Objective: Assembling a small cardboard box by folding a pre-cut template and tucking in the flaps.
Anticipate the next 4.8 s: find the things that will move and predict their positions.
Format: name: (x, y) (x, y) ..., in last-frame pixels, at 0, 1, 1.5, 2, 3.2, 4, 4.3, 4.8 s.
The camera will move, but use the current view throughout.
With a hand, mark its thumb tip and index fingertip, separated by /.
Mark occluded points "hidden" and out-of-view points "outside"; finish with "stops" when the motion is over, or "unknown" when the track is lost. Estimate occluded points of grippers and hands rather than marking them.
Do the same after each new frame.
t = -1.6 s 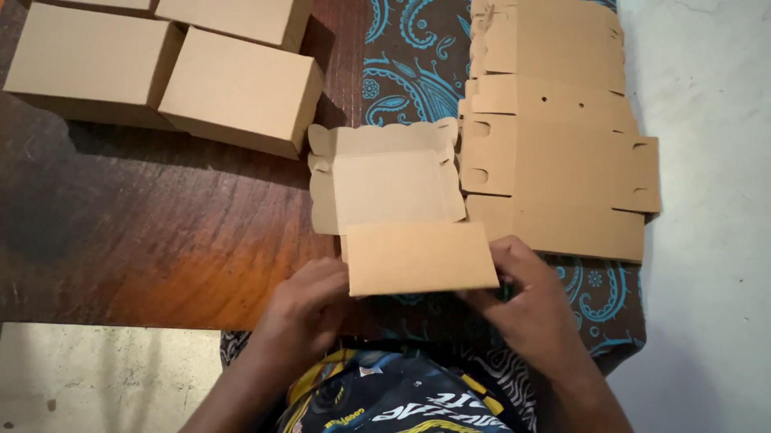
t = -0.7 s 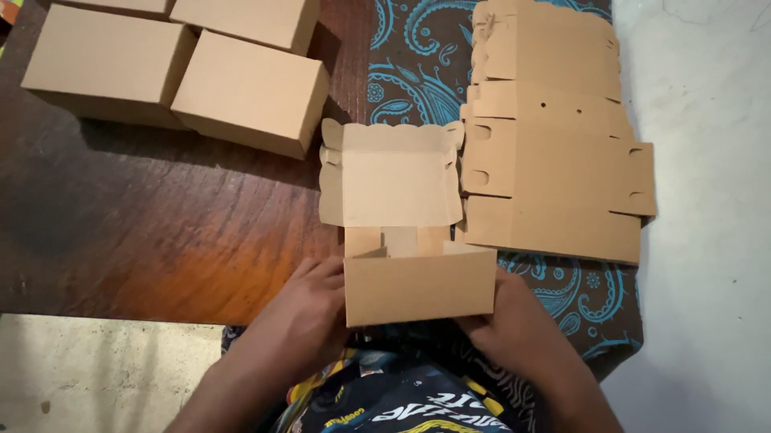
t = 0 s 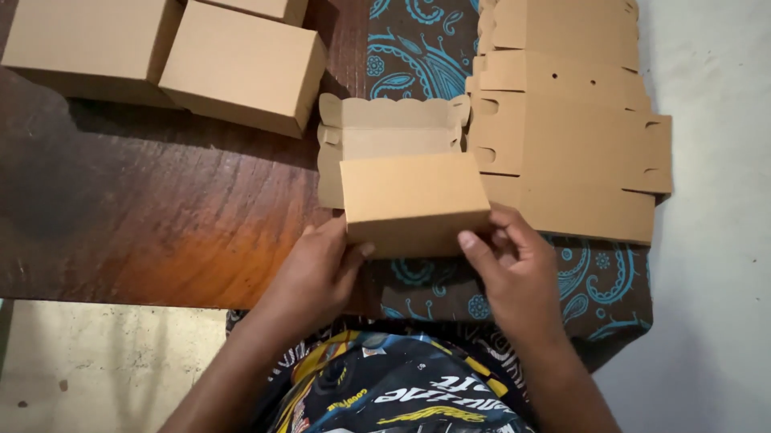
left hand: (363, 253)/(370, 226) (375, 252)/(367, 207) (364, 236)/(369, 214) (365, 239)/(367, 225) (370, 248)/(342, 198) (360, 224)/(347, 174) (353, 221)/(362, 180) (389, 252)/(374, 191)
right hand: (461, 236)/(466, 212) (452, 254)/(457, 209) (451, 241)/(448, 217) (454, 245)/(451, 241) (430, 242)/(455, 202) (438, 217)/(438, 178) (428, 218)/(439, 189) (421, 253)/(423, 228)

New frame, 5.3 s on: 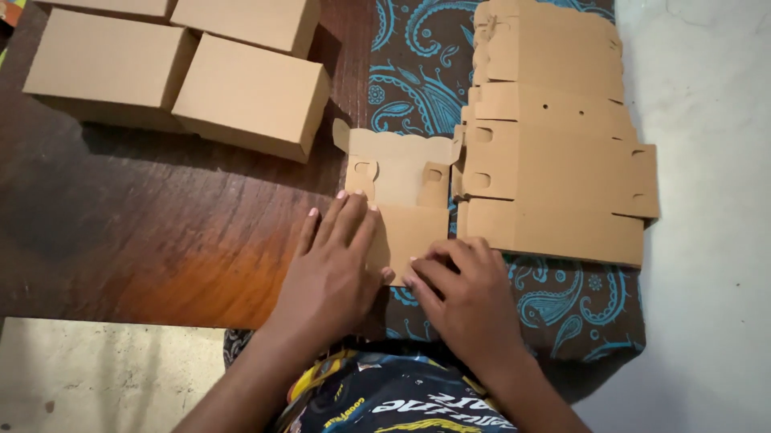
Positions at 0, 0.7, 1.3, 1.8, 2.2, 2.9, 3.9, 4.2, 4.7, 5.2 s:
brown cardboard box template: (400, 210) (398, 212) (406, 217) (405, 221) (402, 216) (398, 214) (396, 228) stops
left hand: (386, 270)/(374, 215) (364, 278)/(368, 212) (370, 288)/(373, 227) (373, 284)/(360, 231) (368, 272)/(355, 225) (362, 248)/(343, 199) (368, 238)/(346, 191) (368, 240)/(372, 173) (372, 245)/(368, 186) (372, 239)/(367, 181)
right hand: (408, 279)/(414, 264) (418, 274)/(437, 229) (435, 281)/(459, 253) (421, 286)/(448, 252) (423, 276)/(442, 219) (427, 246)/(447, 205) (425, 236)/(459, 194) (428, 238)/(449, 185) (426, 214)/(456, 156) (439, 180)/(430, 183)

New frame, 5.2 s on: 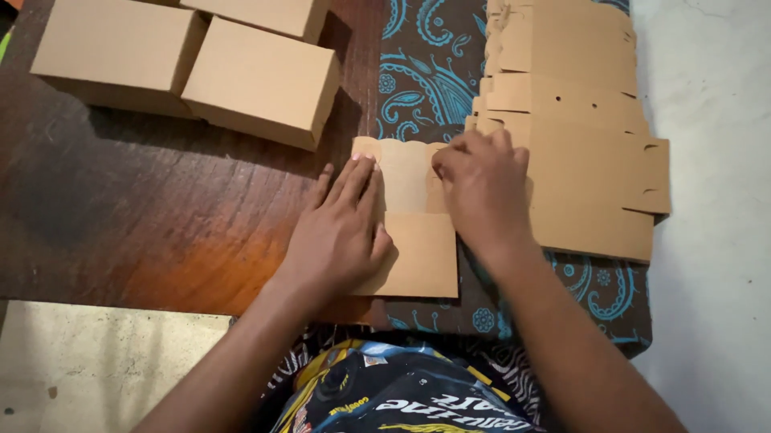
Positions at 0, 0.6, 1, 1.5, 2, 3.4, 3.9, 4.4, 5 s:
brown cardboard box template: (407, 219) (409, 224) (409, 233) (408, 232) (407, 232) (398, 234) (406, 240) (402, 241) (407, 247)
left hand: (381, 229)/(377, 171) (381, 230)/(374, 178) (391, 214)/(379, 187) (406, 241)/(379, 190) (409, 245)/(384, 204) (388, 269)/(367, 288) (386, 247)/(380, 202) (394, 238)/(388, 181) (396, 239)/(384, 179)
right hand: (449, 172)/(440, 175) (449, 175)/(451, 162) (450, 190)/(449, 189) (434, 194)/(434, 188) (405, 197)/(412, 171) (384, 256)/(396, 254) (398, 251)/(403, 250) (402, 254)/(411, 198) (439, 237)/(429, 199)

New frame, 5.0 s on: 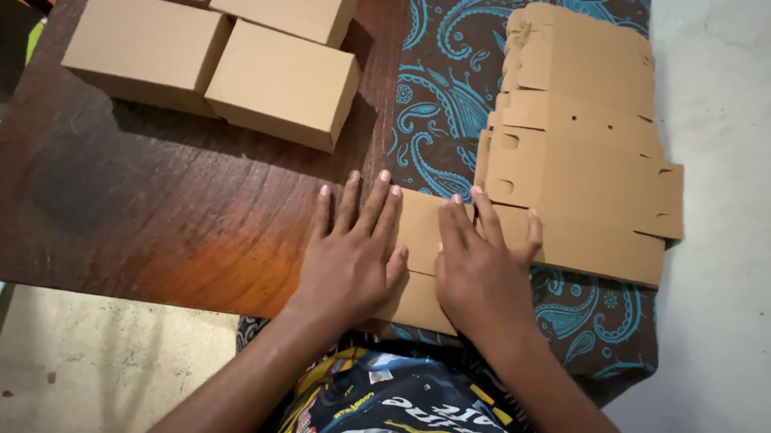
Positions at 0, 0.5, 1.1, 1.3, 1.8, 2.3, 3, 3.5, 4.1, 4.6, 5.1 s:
brown cardboard box template: (417, 259) (416, 259) (418, 257) (412, 255) (425, 219) (433, 222) (436, 235) (437, 238) (432, 244) stops
left hand: (405, 250)/(397, 189) (409, 251)/(397, 196) (415, 250)/(388, 180) (415, 258)/(370, 178) (424, 270)/(398, 235) (425, 349)/(415, 339) (455, 196)/(462, 159) (508, 115)/(511, 117) (502, 133)/(510, 119) (505, 148)/(509, 134) (515, 162)/(518, 139)
right hand: (449, 250)/(441, 211) (436, 270)/(419, 226) (436, 271)/(420, 200) (451, 241)/(432, 206) (478, 175)/(489, 159) (522, 112)/(519, 105) (488, 159)/(551, 101) (523, 168)/(524, 135) (522, 140)/(525, 118) (518, 143)/(532, 124) (521, 139)/(533, 134)

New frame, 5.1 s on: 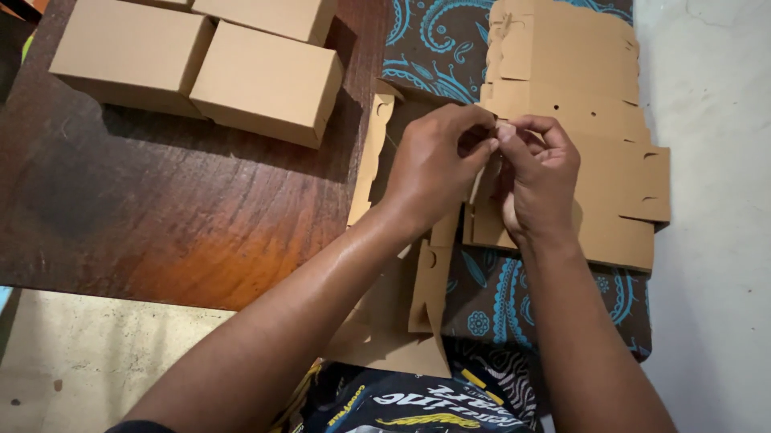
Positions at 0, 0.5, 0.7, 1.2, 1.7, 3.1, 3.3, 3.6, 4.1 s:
brown cardboard box template: (419, 238) (421, 238) (420, 238) (425, 222) (432, 215) (425, 223) (428, 223) (427, 221) (426, 215)
left hand: (495, 150)/(496, 126) (496, 151)/(500, 123) (496, 150)/(498, 122) (447, 114)/(476, 60) (394, 85)/(408, 71) (438, 96)/(429, 91) (441, 94)/(443, 90) (454, 110)/(432, 88) (391, 100)/(387, 91)
right hand: (501, 127)/(514, 122) (506, 125)/(515, 123) (500, 129)/(511, 120) (527, 132)/(529, 110) (567, 133)/(599, 94) (450, 117)/(461, 100) (454, 110)/(469, 97) (455, 105)/(464, 87) (491, 150)/(499, 106)

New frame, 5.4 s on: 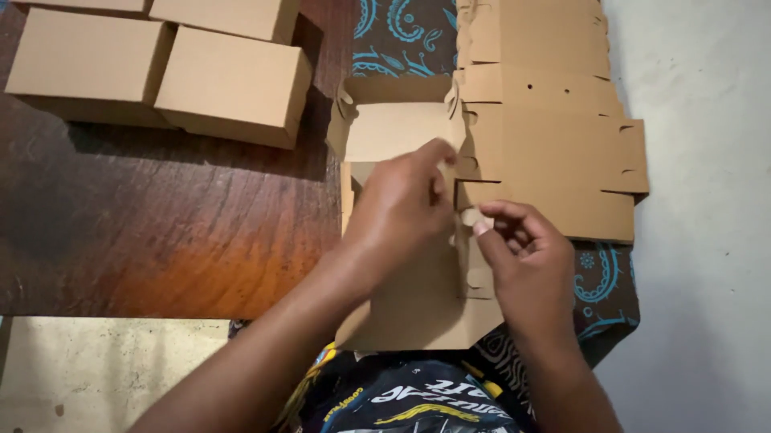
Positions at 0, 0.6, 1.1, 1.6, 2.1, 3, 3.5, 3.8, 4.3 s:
left hand: (440, 199)/(454, 161) (472, 251)/(474, 214) (433, 233)/(448, 200) (341, 207)/(323, 181) (315, 219)/(353, 198) (347, 202)/(339, 198) (345, 200)/(335, 194) (343, 196)/(334, 188) (352, 199)/(339, 187)
right hand: (479, 226)/(482, 203) (481, 219)/(492, 191) (476, 219)/(488, 190) (483, 213)/(509, 212) (500, 212)/(517, 180) (369, 205)/(363, 197) (360, 214)/(357, 198) (355, 214)/(357, 193) (362, 213)/(371, 191)

